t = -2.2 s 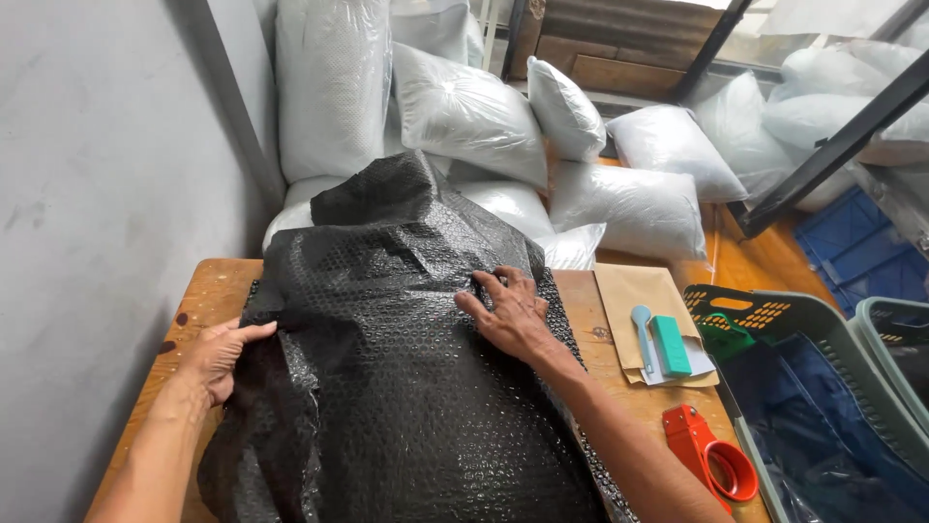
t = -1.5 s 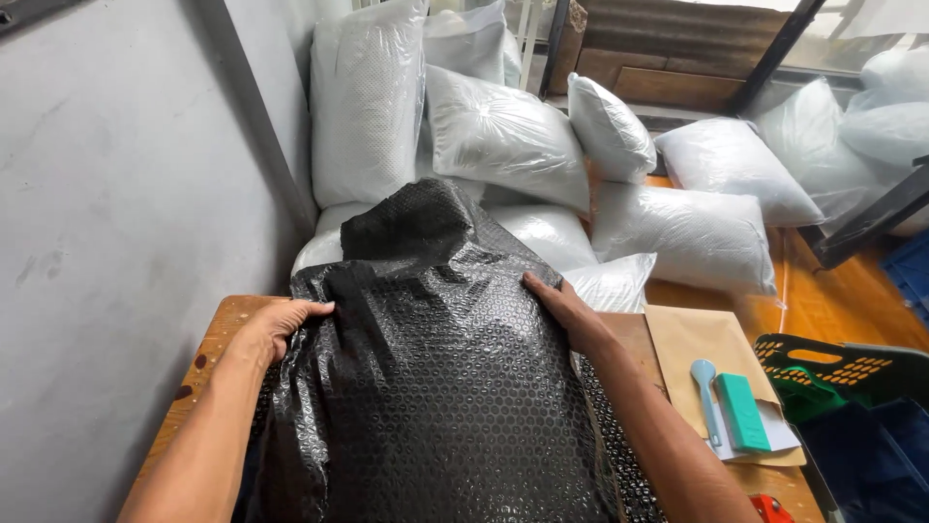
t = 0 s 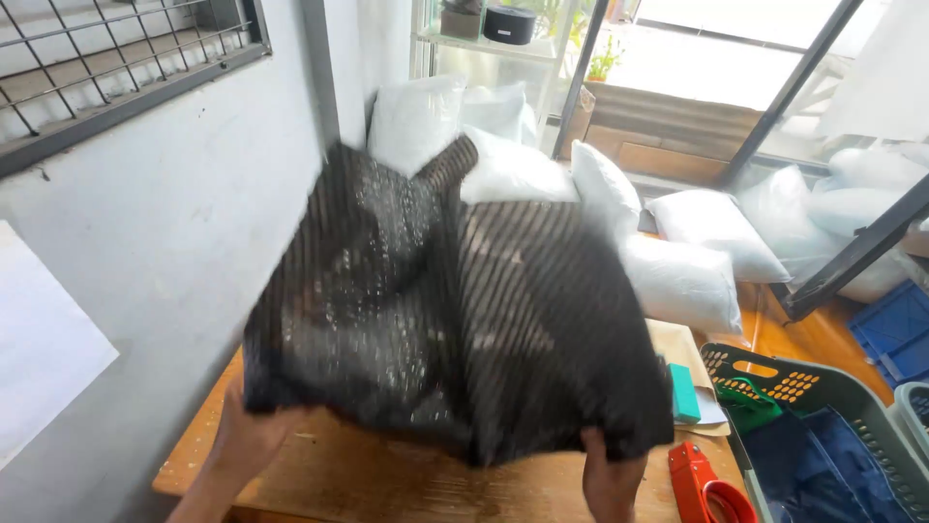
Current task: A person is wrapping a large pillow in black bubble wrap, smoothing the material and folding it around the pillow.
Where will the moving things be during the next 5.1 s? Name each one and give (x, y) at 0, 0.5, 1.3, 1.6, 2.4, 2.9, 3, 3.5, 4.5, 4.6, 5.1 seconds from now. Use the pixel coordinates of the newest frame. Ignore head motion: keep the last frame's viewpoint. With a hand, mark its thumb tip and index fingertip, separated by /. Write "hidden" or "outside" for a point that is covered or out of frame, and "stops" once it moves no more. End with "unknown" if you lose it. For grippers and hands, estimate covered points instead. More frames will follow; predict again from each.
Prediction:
black bubble wrap sheet: (457, 320) (459, 415) (464, 401) (436, 402) (445, 410) (438, 414) (437, 413) (442, 400) stops
left hand: (314, 399)/(287, 393) outside/(279, 514) (416, 322)/(406, 340) (289, 384)/(273, 377) outside/(334, 500) outside outside/(267, 514) (365, 356)/(350, 358) (248, 440)/(257, 438) (240, 435)/(253, 428) (265, 425)/(271, 420)
right hand: (589, 428)/(621, 416) outside (616, 475)/(630, 450) (618, 481)/(639, 457) outside (674, 508)/(663, 488) (672, 491)/(664, 483) (630, 487)/(632, 477) outside outside (666, 494)/(640, 485)

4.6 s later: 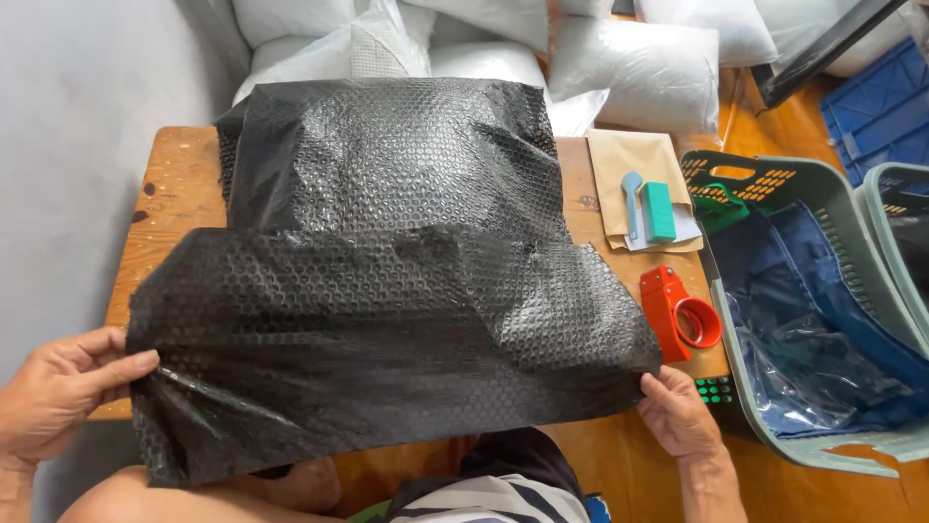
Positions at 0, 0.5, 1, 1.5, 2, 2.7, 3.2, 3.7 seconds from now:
black bubble wrap sheet: (395, 276) (400, 275) (422, 280) (405, 281) (401, 287) (399, 279) (412, 282) (405, 296)
left hand: (155, 360)/(173, 347) (185, 343)/(192, 332) (255, 339)/(271, 323) (206, 310)/(215, 347) (186, 333)/(176, 322) (173, 356)/(194, 336) unknown
right hand: (638, 381)/(622, 373) (642, 326)/(615, 318) (625, 295)/(615, 289) (601, 287)/(591, 287) (604, 268)/(594, 262) (618, 267)/(600, 265) (688, 463)/(678, 477) (680, 446)/(629, 426)

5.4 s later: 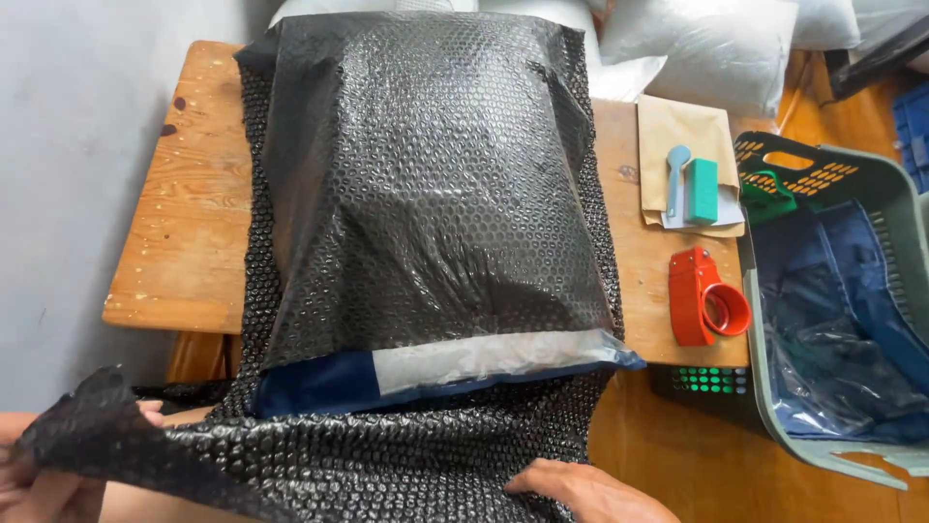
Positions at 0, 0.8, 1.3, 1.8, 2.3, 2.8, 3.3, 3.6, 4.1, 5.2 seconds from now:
black bubble wrap sheet: (428, 261) (426, 231) (433, 233) (429, 232) (427, 231) (423, 227) (423, 224) (417, 217) (421, 216) (414, 224)
left hand: (95, 429)/(127, 431) (190, 278)/(192, 264) (245, 305)/(267, 295) (220, 274)/(238, 266) (163, 241)/(155, 222) (196, 232)/(205, 225) (200, 230)/(202, 208) (200, 222)/(191, 211) (209, 219)/(213, 203) (215, 202)/(213, 210)
right hand: outside/(505, 493) (593, 177)/(600, 166) (606, 269)/(596, 261) (587, 248)/(584, 242) (641, 223)/(642, 222) (624, 250)/(624, 251) (623, 254)/(630, 257) (649, 237)/(650, 247) (631, 246)/(635, 247) (646, 240)/(641, 249)

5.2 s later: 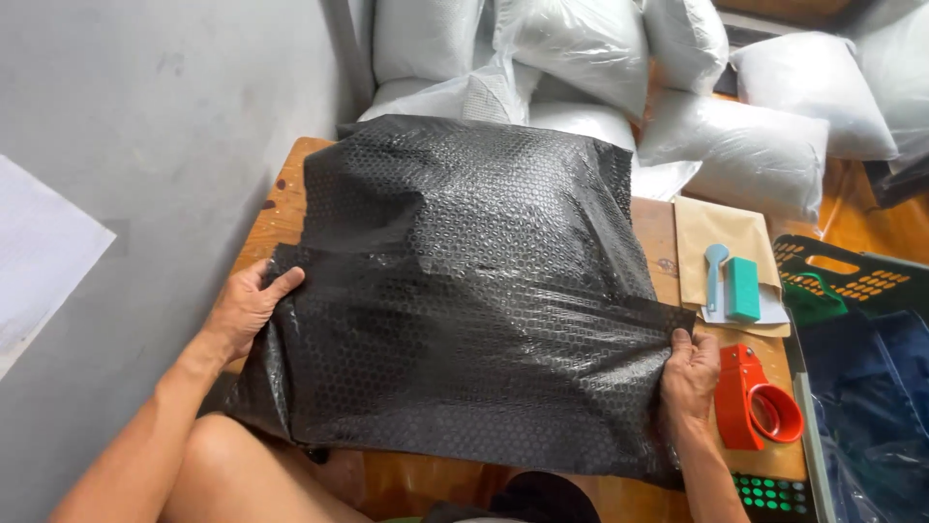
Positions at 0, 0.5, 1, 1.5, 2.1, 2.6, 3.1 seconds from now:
black bubble wrap sheet: (464, 298) (470, 298) (474, 294) (466, 299) (483, 298) (503, 287) (491, 294)
left hand: (303, 267)/(300, 273) (281, 274)/(292, 270) (272, 267)/(256, 228) (265, 275)/(258, 246) (350, 269)/(342, 239) (497, 418)/(531, 325) (496, 421)/(529, 329)
right hand: (685, 330)/(681, 339) (672, 334)/(664, 329) (688, 321)/(685, 323) (683, 326)/(703, 326) (667, 326)/(679, 326) (671, 332)/(722, 310) (556, 413)/(591, 348)

